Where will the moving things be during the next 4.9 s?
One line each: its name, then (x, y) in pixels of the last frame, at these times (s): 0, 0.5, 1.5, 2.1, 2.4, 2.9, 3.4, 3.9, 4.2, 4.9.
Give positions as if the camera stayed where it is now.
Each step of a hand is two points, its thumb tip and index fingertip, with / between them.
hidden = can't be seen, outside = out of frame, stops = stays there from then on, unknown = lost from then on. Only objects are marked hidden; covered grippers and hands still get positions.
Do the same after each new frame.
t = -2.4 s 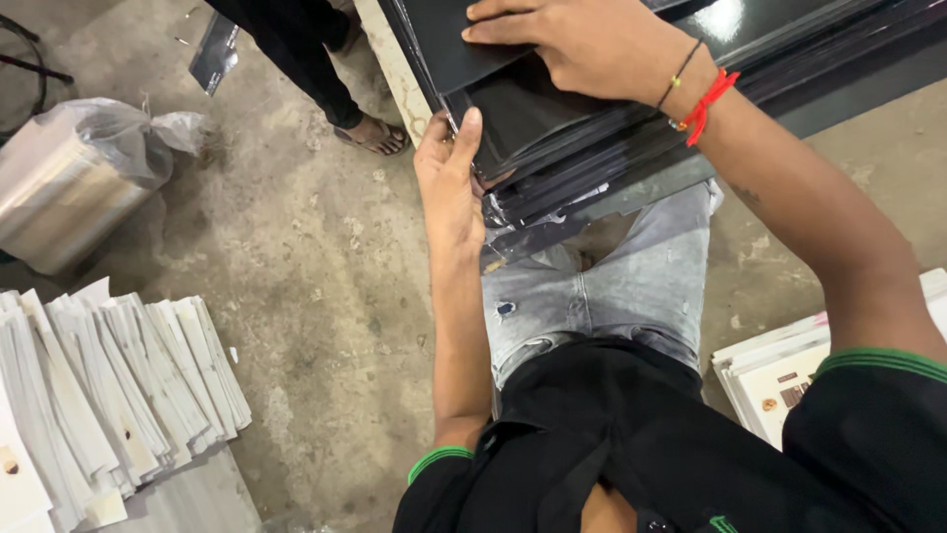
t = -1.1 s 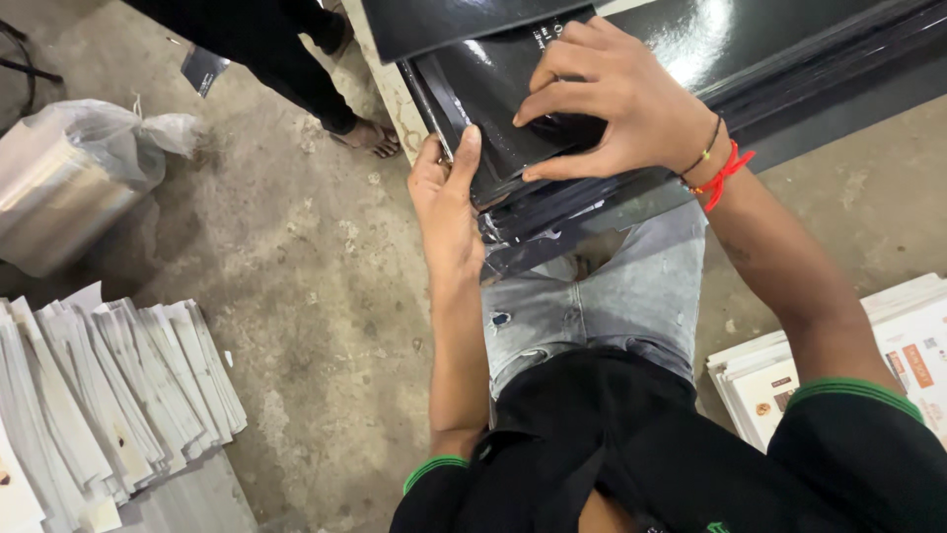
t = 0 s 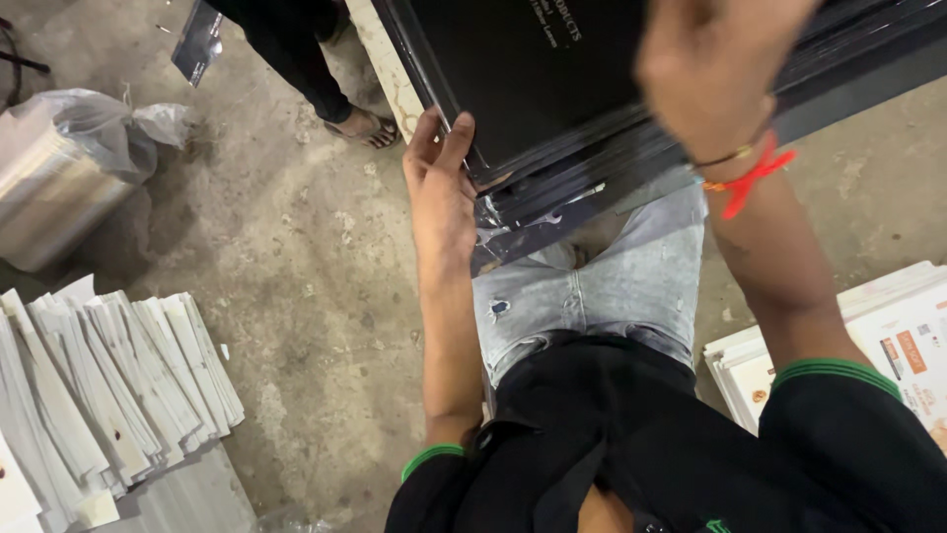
glossy black printed sheet: (740, 12) (609, 26) (464, 18) hidden hidden hidden hidden hidden hidden hidden
glossy black printed sheet: (577, 67) (577, 67) (665, 54) (637, 23) (621, 5) (605, 13) (556, 16) (556, 16) (556, 16) hidden
glossy black printed sheet: hidden hidden hidden (519, 121) (519, 121) (519, 121) (686, 58) (683, 52) (487, 58) (128, 170)
left hand: (465, 122)/(466, 104) (467, 137)/(463, 102) (479, 126)/(467, 104) (452, 120)/(461, 104) (462, 129)/(456, 103) (471, 133)/(462, 103) (476, 138)/(462, 112) (458, 123)/(471, 120) (344, 250)/(334, 216) (197, 445)/(190, 418)
right hand: (642, 6)/(638, 19) (518, 89)/(484, 48) (533, 159)/(522, 103) (542, 78)/(548, 62) outside/(615, 12) (507, 65)/(462, 57) (528, 143)/(528, 106) (555, 123)/(547, 91) (415, 167)/(422, 147) (187, 385)/(195, 345)

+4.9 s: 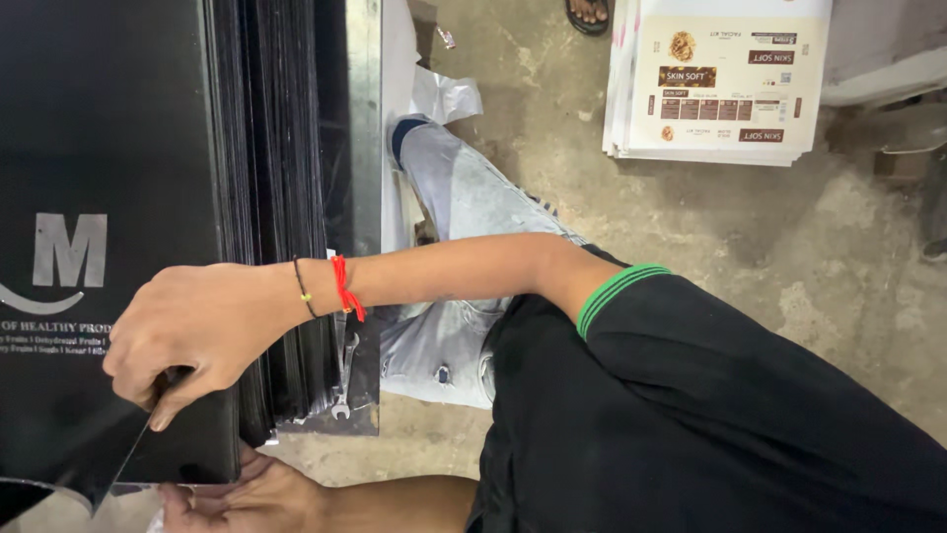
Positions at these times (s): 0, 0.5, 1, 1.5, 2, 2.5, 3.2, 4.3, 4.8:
glossy black printed sheet: (96, 222) (349, 104) (631, 45) (521, 45) hidden hidden hidden hidden hidden
glossy black printed sheet: hidden hidden (479, 116) (479, 116) (535, 49) (531, 47) (475, 87) (414, 50) hidden
glossy black printed sheet: hidden hidden hidden hidden hidden (451, 157) (451, 157) (585, 84) (552, 71)
left hand: (175, 497)/(166, 469) (316, 250)/(282, 227) (419, 174)/(414, 163) (419, 176)/(416, 160) (411, 160)/(421, 158) (405, 165)/(412, 157) (410, 156)/(411, 157) (415, 164)/(409, 161) (380, 162)/(410, 164)
right hand: (161, 434)/(169, 392) (353, 192)/(353, 158) (526, 21)/(526, 29) (431, 145)/(396, 90) (481, 190)/(454, 135) (487, 110)/(529, 108) (437, 136)/(389, 123) (464, 207)/(434, 136) (460, 177)/(443, 134)

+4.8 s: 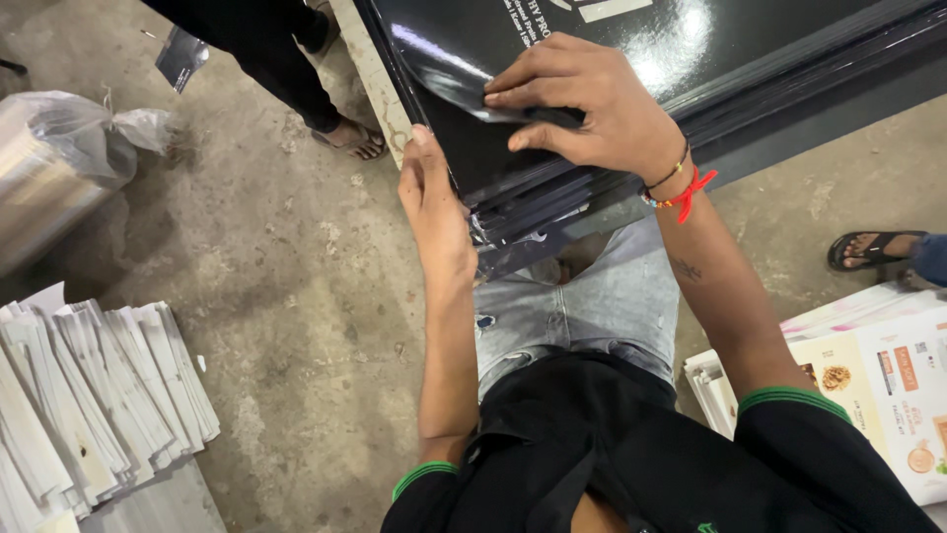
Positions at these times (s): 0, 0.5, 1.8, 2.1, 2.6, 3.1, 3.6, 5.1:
glossy black printed sheet: (621, 44) (578, 27) (518, 43) (518, 43) hidden hidden hidden hidden
glossy black printed sheet: (481, 148) (481, 148) (647, 82) (628, 68) (603, 51) (572, 54) (540, 56) hidden
glossy black printed sheet: hidden hidden hidden hidden (499, 143) (499, 143) (499, 143) (652, 58)
left hand: (428, 130)/(454, 135) (453, 139)/(449, 127) (461, 136)/(461, 133) (453, 133)/(460, 139) (449, 138)/(455, 134) (460, 135)/(456, 132) stops
right hand: (512, 151)/(500, 104) (580, 21)/(595, 33) (519, 187)/(503, 128) (532, 153)/(512, 110) (536, 118)/(551, 108) unknown

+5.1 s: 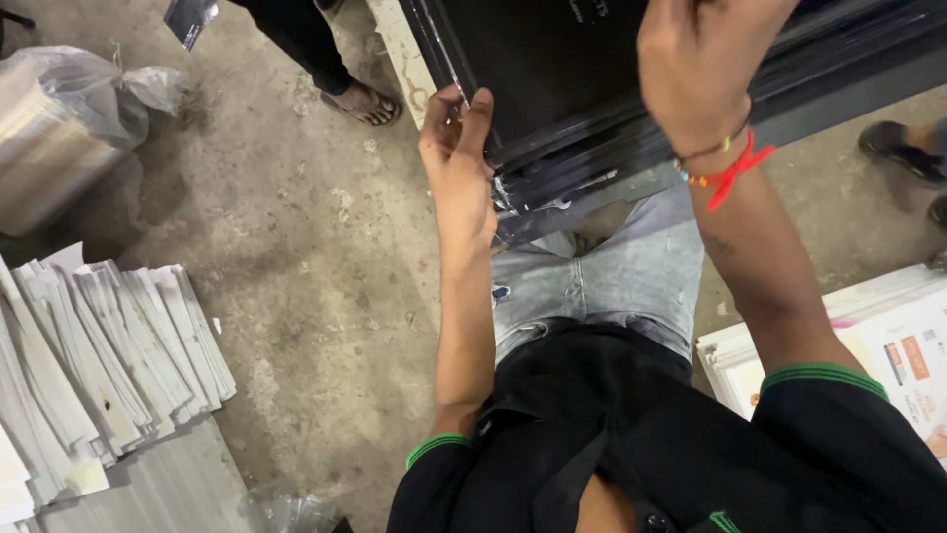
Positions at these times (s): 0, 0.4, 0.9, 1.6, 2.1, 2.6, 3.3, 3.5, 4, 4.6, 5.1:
glossy black printed sheet: (710, 12) (575, 20) (574, 2) (574, 2) (574, 2) hidden hidden hidden hidden hidden hidden
glossy black printed sheet: (570, 67) (570, 67) (679, 49) (681, 57) (692, 15) outside outside outside outside outside hidden
glossy black printed sheet: hidden hidden hidden hidden hidden (710, 26) (710, 26) (710, 26) (710, 26) (701, 11) outside
left hand: (482, 98)/(479, 97) (486, 99)/(481, 96) (484, 90)/(475, 97) (461, 92)/(476, 103) (477, 108)/(479, 93) (500, 99)/(483, 97) (483, 95)/(479, 90) (485, 103)/(481, 91) (493, 104)/(491, 92) (496, 89)/(494, 103) (491, 106)/(491, 94)
right hand: outside/(675, 13) (530, 66)/(496, 27) (540, 146)/(527, 75) (549, 125)/(536, 89) (554, 104)/(546, 79) (598, 40)/(562, 12) (528, 43)/(462, 22) (531, 47)/(477, 29) (565, 44)/(517, 31) (576, 95)/(572, 52) (589, 45)/(588, 27)

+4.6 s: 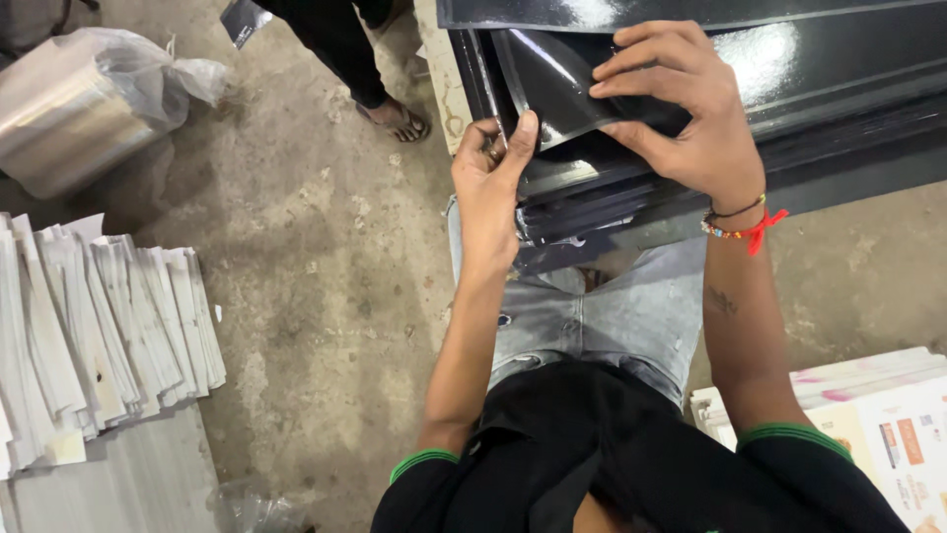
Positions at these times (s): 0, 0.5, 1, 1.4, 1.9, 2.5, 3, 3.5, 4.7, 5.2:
glossy black printed sheet: (725, 74) (696, 45) (679, 39) (662, 44) (649, 36) (649, 36) hidden hidden hidden hidden
glossy black printed sheet: hidden (745, 92) (745, 92) (745, 92) (730, 88) (705, 62) (692, 51) hidden (644, 53) (644, 53)
glossy black printed sheet: hidden hidden hidden hidden hidden (557, 144) (557, 144) (557, 144) (716, 103) (705, 75)
left hand: (526, 120)/(521, 132) (518, 134)/(520, 123) (527, 135)/(526, 123) (527, 132)/(526, 123) (523, 128)/(522, 129) (517, 132)/(515, 133) (519, 131)/(518, 131) (517, 123)/(511, 132) (512, 124)/(514, 136) (509, 139)/(514, 133)
right hand: (600, 135)/(601, 96) (618, 91)/(619, 75) (583, 63)/(559, 53) (604, 84)/(579, 62) (580, 178)/(579, 116) (596, 125)/(622, 122) (612, 119)/(620, 101) unknown

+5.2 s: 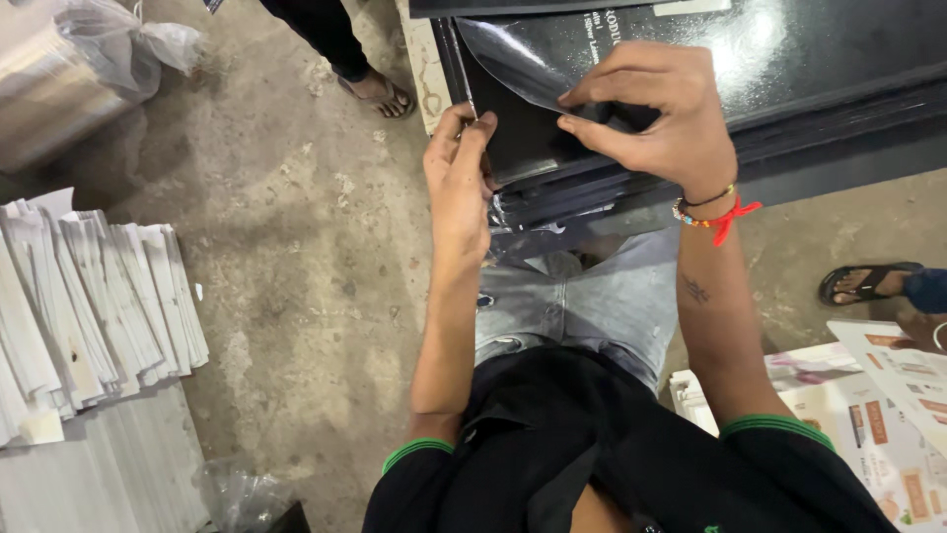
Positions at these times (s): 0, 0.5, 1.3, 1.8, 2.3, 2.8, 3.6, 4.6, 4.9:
glossy black printed sheet: (681, 52) (805, 25) (639, 67) (650, 17) (650, 17) hidden hidden hidden hidden
glossy black printed sheet: (521, 133) (521, 133) (615, 110) (685, 92) (674, 73) (640, 16) (581, 39) (590, 36) hidden
glossy black printed sheet: hidden hidden hidden hidden (520, 124) (520, 124) (520, 124) (599, 88) (619, 59)
left hand: (486, 117)/(491, 111) (489, 125)/(491, 118) (452, 125)/(450, 90) (476, 121)/(459, 97) (466, 107)/(486, 103) (486, 113)/(486, 100) (503, 114)/(501, 105) (508, 116)/(501, 112) (496, 117)/(503, 120)
right hand: (568, 119)/(576, 104) (686, 8)/(689, 11) (493, 126)/(496, 69) (507, 180)/(499, 105) (539, 126)/(569, 101) (561, 92)/(591, 91) (536, 78)/(488, 50) (563, 155)/(572, 90) (601, 109)/(621, 79)

